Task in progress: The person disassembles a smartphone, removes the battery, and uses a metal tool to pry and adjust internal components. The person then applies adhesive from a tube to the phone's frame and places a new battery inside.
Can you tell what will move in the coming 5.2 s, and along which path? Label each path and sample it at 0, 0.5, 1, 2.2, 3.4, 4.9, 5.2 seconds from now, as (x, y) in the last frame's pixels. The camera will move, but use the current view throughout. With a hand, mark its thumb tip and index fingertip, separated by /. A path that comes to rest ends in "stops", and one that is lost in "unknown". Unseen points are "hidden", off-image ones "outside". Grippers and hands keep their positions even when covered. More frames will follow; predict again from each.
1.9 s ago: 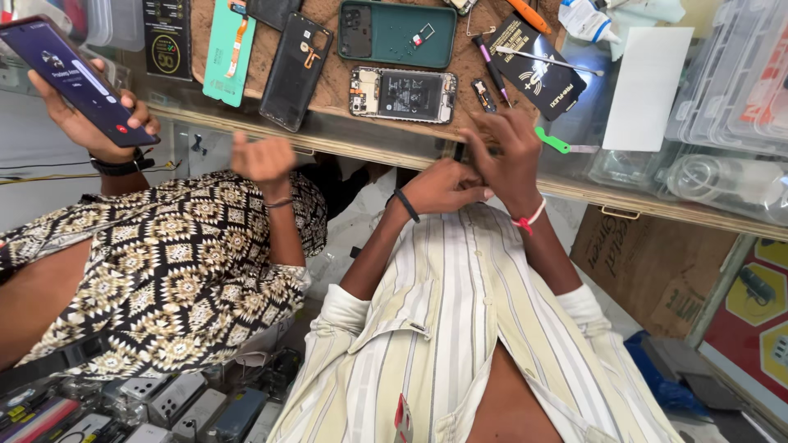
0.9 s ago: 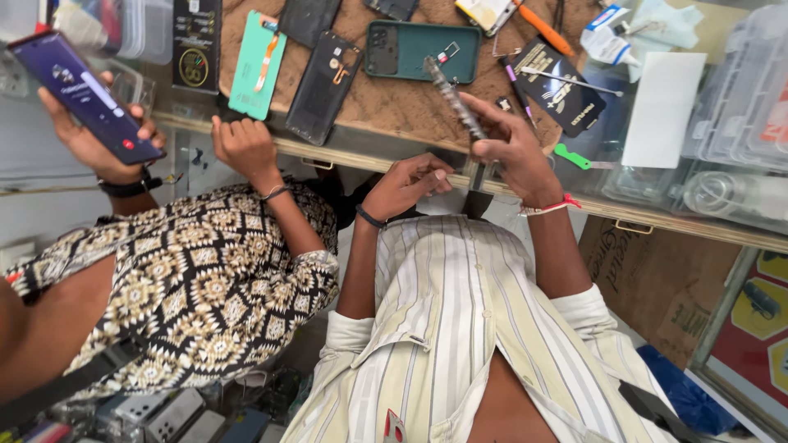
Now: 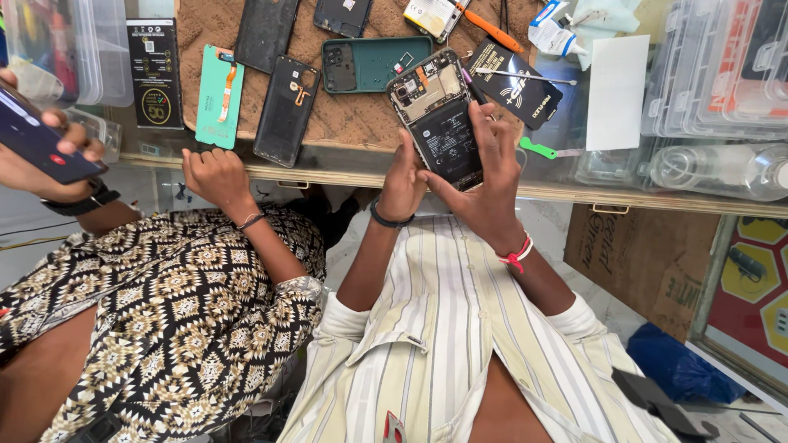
opened smartphone with exposed battery: (441, 121) (426, 124) (421, 119) (414, 123) (457, 164) (412, 182) (402, 163)
thin metal pry tool: (526, 78) (526, 78) (526, 78) (526, 78) (526, 78) (525, 74) (517, 120)
left hand: (399, 133)/(443, 119) (386, 121)/(430, 104) (375, 115)/(445, 97) (381, 113)/(429, 102) (434, 166)/(448, 138) (401, 166)/(427, 160) (365, 153)/(417, 141)
right hand: (418, 177)/(476, 103) (462, 158)/(468, 124) (492, 146)/(503, 163) (451, 178)/(448, 165) (470, 162)/(479, 150) (528, 93)/(532, 81) (551, 81)/(541, 68)

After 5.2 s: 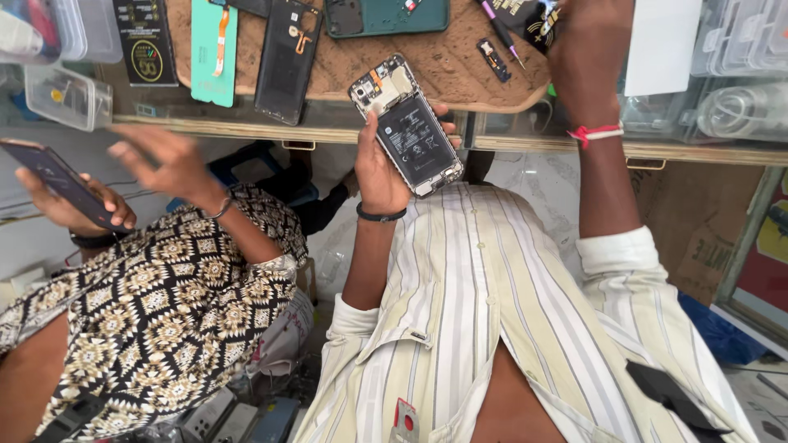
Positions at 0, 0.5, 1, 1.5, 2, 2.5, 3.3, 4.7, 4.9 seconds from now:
opened smartphone with exposed battery: (405, 126) (396, 109) (405, 106) (410, 111) (413, 109) (417, 104) (416, 100) (433, 95) (434, 93)
thin metal pry tool: (542, 71) (514, 180) (532, 195) (506, 216) (491, 228) (491, 220) (552, 209) (540, 228) (520, 217)
left hand: (363, 115)/(422, 100) (345, 101)/(408, 72) (353, 91)/(427, 71) (358, 94)/(428, 68) (358, 91)/(429, 67) (364, 81)/(435, 65) (358, 78)/(440, 64) (371, 51)/(454, 47) (376, 52)/(456, 50)
right hand: (579, 23)/(569, 6) (516, 189)/(519, 184) (492, 198)/(503, 187) (462, 204)/(483, 194) (456, 210)/(469, 200) (460, 208)/(472, 194) (503, 197)/(524, 184) (494, 206)/(517, 196) (485, 206)/(507, 198)

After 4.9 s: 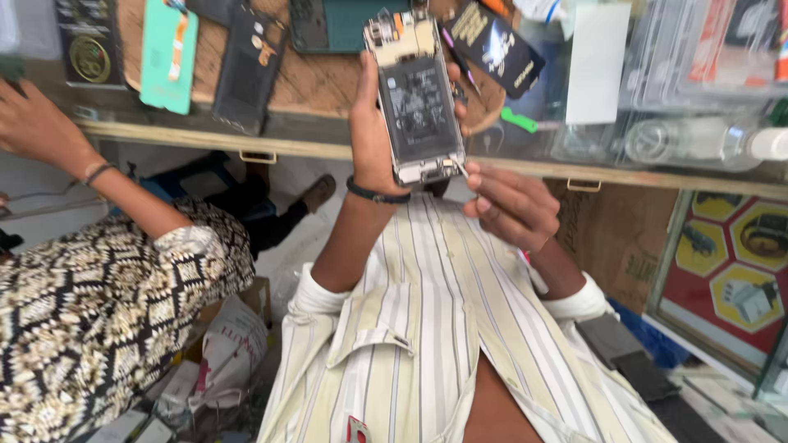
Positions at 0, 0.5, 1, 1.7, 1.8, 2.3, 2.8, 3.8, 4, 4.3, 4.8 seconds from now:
opened smartphone with exposed battery: (415, 98) (429, 93) (435, 106) (439, 106) (442, 108) (445, 104) (449, 102) (477, 101) (478, 100) (484, 106) (476, 128)
thin metal pry tool: (499, 209) (510, 225) hidden hidden hidden hidden hidden (574, 242) (577, 238) (548, 244) (541, 208)
left hand: (361, 57)/(436, 58) (378, 42)/(454, 52) (391, 51)/(463, 70) (399, 54)/(471, 77) (402, 52)/(476, 80) (415, 53)/(493, 106) (424, 62)/(489, 103) (453, 54)/(517, 100) (455, 54)/(519, 100) (467, 59)/(522, 103) (462, 79)/(512, 122)
right hand: (464, 206)/(484, 198) (469, 209)/(495, 201) (461, 222)/(486, 219) (461, 225)/(480, 224) (461, 226)/(480, 226) (466, 223)/(489, 229) (466, 223)/(486, 230) (527, 232)/(548, 219) (527, 228)/(547, 215) (506, 215)/(528, 211) (516, 197)/(533, 210)

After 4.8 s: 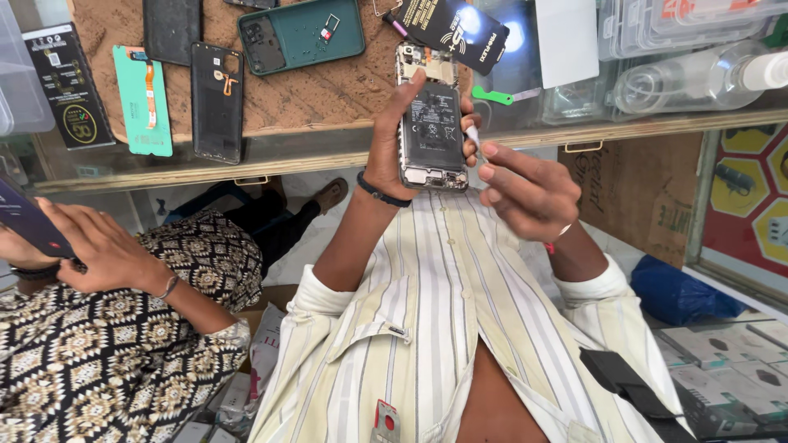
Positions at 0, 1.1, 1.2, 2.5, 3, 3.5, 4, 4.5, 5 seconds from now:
opened smartphone with exposed battery: (431, 117) (427, 91) (426, 91) (389, 92) (373, 118) (389, 136) (401, 132) (398, 122) (403, 119)
thin metal pry tool: (511, 188) hidden hidden (560, 200) (559, 95) (537, 129) (532, 93) (517, 113) (513, 114)
left hand: (404, 70)/(468, 103) (406, 55)/(465, 78) (405, 56)/(464, 79) (376, 68)/(428, 75) (386, 175)/(418, 98) (409, 204)/(431, 111) (406, 196)/(448, 115) (406, 163)/(442, 109) (415, 161)/(445, 111)
right hand: (484, 181)/(502, 192) (471, 199)/(492, 205) (466, 198)/(489, 205) (535, 188)/(541, 176) (537, 98)/(526, 104) (497, 130)/(507, 124) (502, 106)/(505, 105) (486, 116)/(499, 116) (483, 122)/(489, 120)

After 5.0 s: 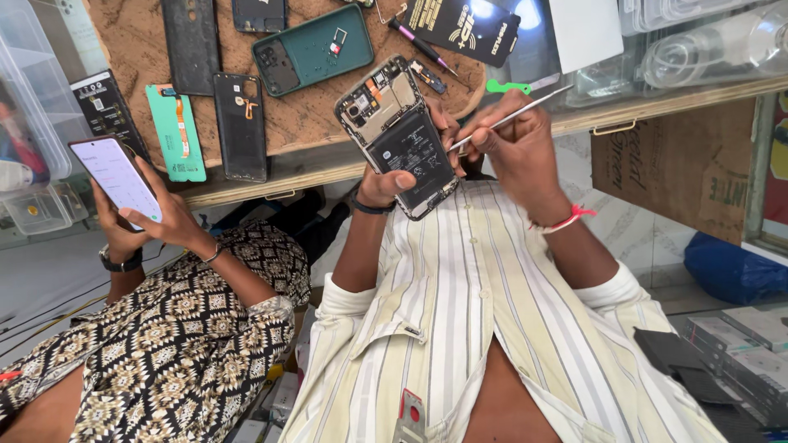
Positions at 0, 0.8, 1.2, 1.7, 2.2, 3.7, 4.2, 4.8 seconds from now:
opened smartphone with exposed battery: (398, 137) (418, 132) (413, 137) (396, 140) (391, 172) (428, 173) (422, 150) (393, 61)
thin metal pry tool: (508, 118) (510, 118) (520, 136) (519, 127) hidden (520, 48) stops
left hand: (411, 176)/(441, 122) (426, 158)/(456, 124) (421, 155)/(455, 130) (406, 162)/(435, 132) (431, 196)/(415, 150) (460, 226)/(443, 161) (452, 189)/(443, 141) (409, 71)/(406, 57)
right hand: (479, 128)/(487, 125) (487, 126)/(494, 133) (480, 146)/(491, 144) (506, 119)/(506, 128) (517, 41)/(544, 40) (423, 211)/(444, 157) (413, 184)/(444, 137) (393, 79)/(407, 45)

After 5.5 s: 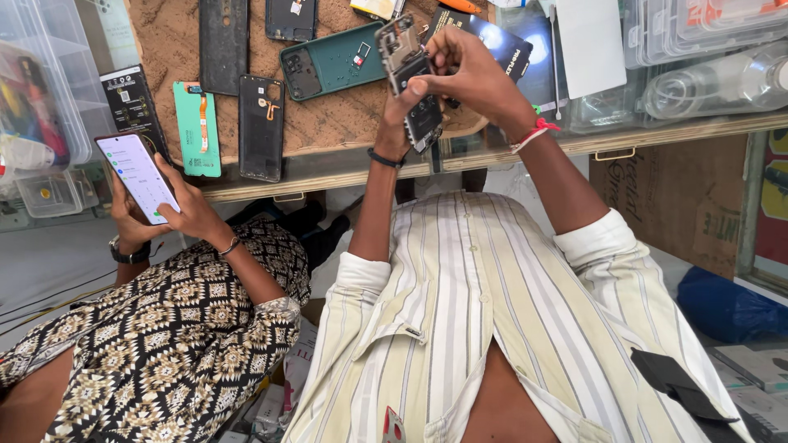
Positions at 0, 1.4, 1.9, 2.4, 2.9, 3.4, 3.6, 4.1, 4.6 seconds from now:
opened smartphone with exposed battery: (410, 81) (343, 196) (348, 196) (340, 121) (333, 128) (337, 135) (338, 140) (330, 147) (339, 134)
left hand: (418, 84)/(433, 74) (313, 259)/(395, 164) (317, 261)/(409, 190) (283, 102)/(344, 90) (280, 120)/(351, 108) (282, 124)/(359, 111) (283, 128)/(361, 113) (281, 142)/(358, 119) (284, 116)/(354, 116)
right hand: (417, 84)/(433, 62) (507, 96)/(515, 92) (499, 98)/(505, 94) (508, 100)/(514, 96) stops

